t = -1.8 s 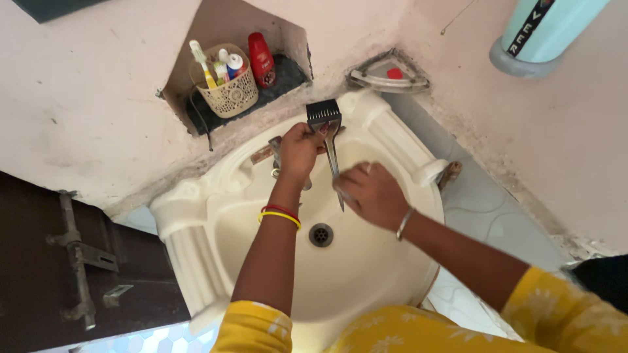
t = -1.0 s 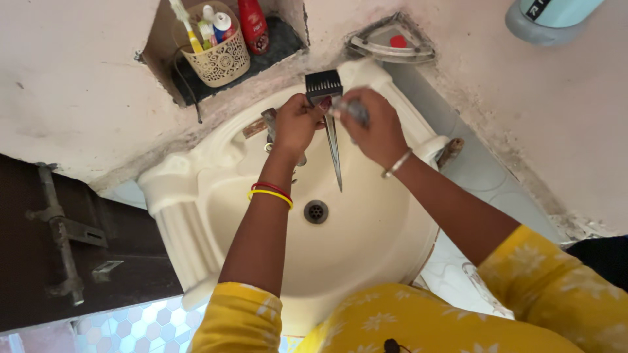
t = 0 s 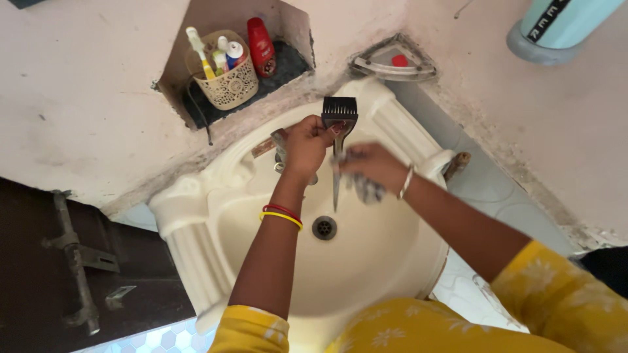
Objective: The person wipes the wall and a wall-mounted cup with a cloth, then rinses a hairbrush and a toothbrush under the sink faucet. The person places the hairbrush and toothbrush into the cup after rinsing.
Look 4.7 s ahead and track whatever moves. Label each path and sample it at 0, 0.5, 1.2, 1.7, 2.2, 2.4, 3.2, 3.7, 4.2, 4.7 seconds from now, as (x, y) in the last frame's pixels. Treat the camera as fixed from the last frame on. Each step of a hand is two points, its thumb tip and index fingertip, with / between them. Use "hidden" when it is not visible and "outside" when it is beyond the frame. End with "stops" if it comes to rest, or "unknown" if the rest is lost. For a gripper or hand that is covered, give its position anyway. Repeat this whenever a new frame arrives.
small grey cloth: (364, 182) (365, 194) (361, 187) (368, 209) (365, 216) (364, 183) (368, 188) (368, 170) (369, 172) (373, 195)
right hand: (340, 169)/(340, 167) (338, 191)/(336, 185) (343, 176)/(332, 174) (344, 208)/(339, 203) (334, 206)/(336, 202) (341, 172)/(340, 168) (341, 173)/(343, 172) (339, 154)/(344, 155) (341, 161)/(341, 158) (347, 191)/(346, 188)

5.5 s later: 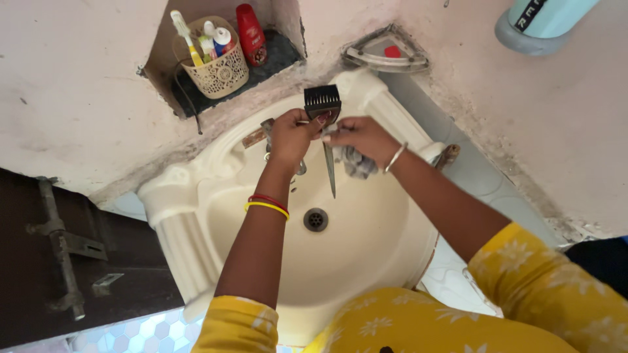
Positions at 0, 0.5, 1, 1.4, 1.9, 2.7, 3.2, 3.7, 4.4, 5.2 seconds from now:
black hair dye brush: (326, 132) (325, 122) (323, 116) (325, 116) (329, 117) (327, 116) (327, 115) (327, 108) (334, 107) (333, 106)
small grey cloth: (355, 158) (356, 193) (352, 194) (378, 130) (341, 98) (344, 99) (358, 123) (343, 123) (358, 98) (350, 81)
left hand: (321, 121)/(317, 124) (323, 123)/(323, 119) (330, 126)/(328, 131) (325, 129)/(330, 129) (326, 131)/(332, 131) (327, 131)/(335, 129) (325, 130)/(332, 129) (324, 122)/(332, 115) stops
right hand: (329, 140)/(333, 142) (334, 181)/(332, 180) (333, 179)/(335, 183) (364, 115)/(368, 104) (340, 103)/(338, 91) (342, 101)/(343, 96) (335, 122)/(333, 116) (338, 123)/(336, 117) (349, 95)/(349, 88) (343, 79)/(345, 76)

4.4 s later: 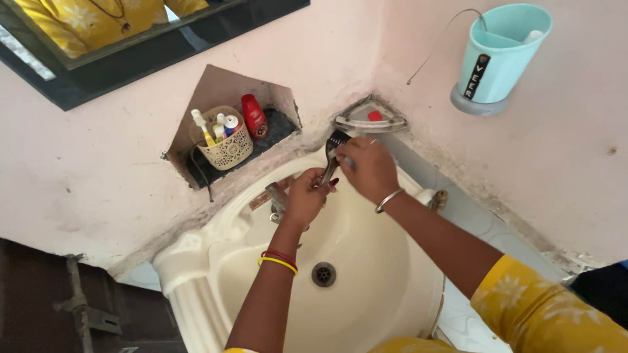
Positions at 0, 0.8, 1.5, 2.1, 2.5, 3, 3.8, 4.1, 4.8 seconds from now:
black hair dye brush: (331, 169) (329, 169) (326, 170) (324, 172) (326, 176) (309, 174) (311, 171) (308, 167) (314, 166)
small grey cloth: (347, 161) (338, 148) (340, 158) (345, 191) (359, 186) (345, 215) (335, 201) (345, 226) (337, 162)
left hand: (330, 185)/(331, 175) (328, 187)/(331, 172) (328, 186)/(329, 171) (300, 165)/(327, 174) (311, 169)/(325, 177) (315, 176)/(319, 179) (314, 174)/(320, 174) (311, 171)/(316, 173) (308, 167)/(320, 168)
right hand: (339, 160)/(338, 153) (332, 147)/(333, 145) (333, 162)/(332, 157) (320, 196)/(321, 196) (319, 206)/(320, 206) (323, 228)/(323, 226) (325, 201)/(321, 196) (336, 228)/(329, 225) (326, 155)/(322, 149)

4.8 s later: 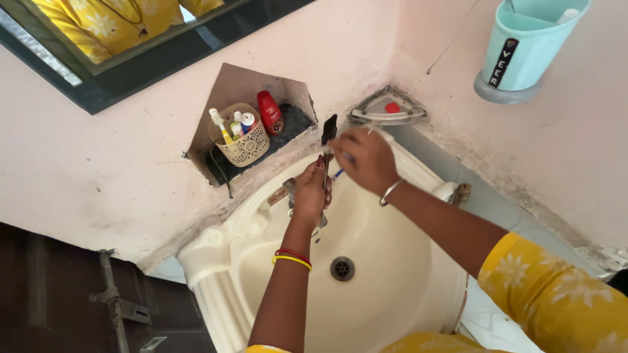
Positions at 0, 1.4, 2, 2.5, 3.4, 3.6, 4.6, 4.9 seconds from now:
black hair dye brush: (326, 162) (333, 161) (336, 168) stops
small grey cloth: (348, 157) (347, 173) (356, 170) (351, 179) (370, 150) (360, 159) (374, 145) (384, 147)
left hand: (319, 162)/(332, 163) (336, 178)/(342, 166) (340, 182)/(340, 165) (345, 184)/(342, 173) (343, 186)/(340, 169) stops
right hand: (336, 151)/(332, 145) (338, 173)/(331, 164) (340, 162)/(340, 160) (347, 180)/(336, 173) (346, 151)/(342, 146) (357, 159)/(354, 155) (350, 167)/(342, 164) (353, 154)/(346, 155)

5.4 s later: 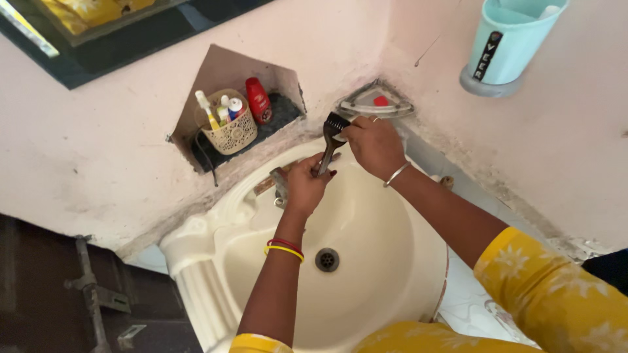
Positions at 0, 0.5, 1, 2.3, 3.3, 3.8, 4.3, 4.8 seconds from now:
black hair dye brush: (327, 156) (325, 152) (359, 113) outside outside outside hidden hidden
small grey cloth: (344, 137) (352, 130) (421, 119) outside (584, 82) (362, 171) (352, 172) (369, 171)
pink and blue toothbrush: hidden hidden hidden hidden hidden (319, 176) (311, 167) (327, 191)
left hand: (332, 173)/(330, 154) (329, 174)/(325, 155) (371, 134)/(370, 108) (479, 89)/(515, 24) (466, 103)/(485, 34) (319, 184)/(315, 174) (309, 190)/(315, 178) (309, 189)/(317, 177)
right hand: (350, 138)/(344, 136) (353, 131)/(351, 127) (393, 79)/(391, 80) outside (587, 14)/(585, 27) (343, 160)/(347, 154) (317, 182)/(315, 176) (337, 192)/(335, 190)

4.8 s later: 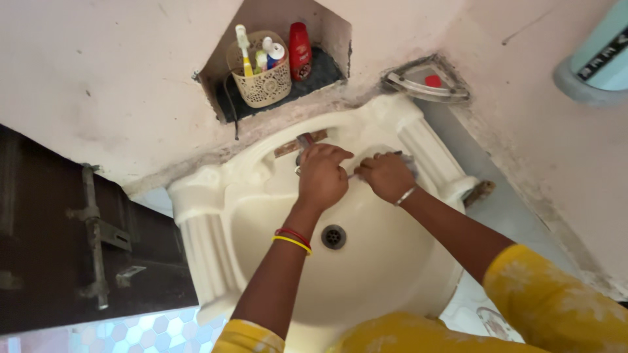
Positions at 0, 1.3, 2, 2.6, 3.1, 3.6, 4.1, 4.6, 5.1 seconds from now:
small grey cloth: (403, 164) (389, 240) (385, 225) (384, 232) (399, 214) (389, 239) (383, 227) (398, 218) (397, 202)
pink and blue toothbrush: (357, 176) (382, 228) (385, 220) (384, 220) (386, 224) (385, 223) (388, 223) (387, 225) (380, 224)
left hand: (338, 169)/(351, 157) (371, 259)/(375, 257) (375, 246)/(375, 247) (380, 248)/(376, 236) (372, 248)/(379, 239) (371, 247)/(380, 243) stops
right hand: (363, 177)/(359, 174) (389, 243)/(382, 228) (398, 234)/(384, 216) (396, 236)/(382, 219) (404, 227)/(391, 210) (398, 243)/(382, 224) (399, 229)/(392, 222) (404, 221)/(394, 211) (408, 210)/(398, 202)

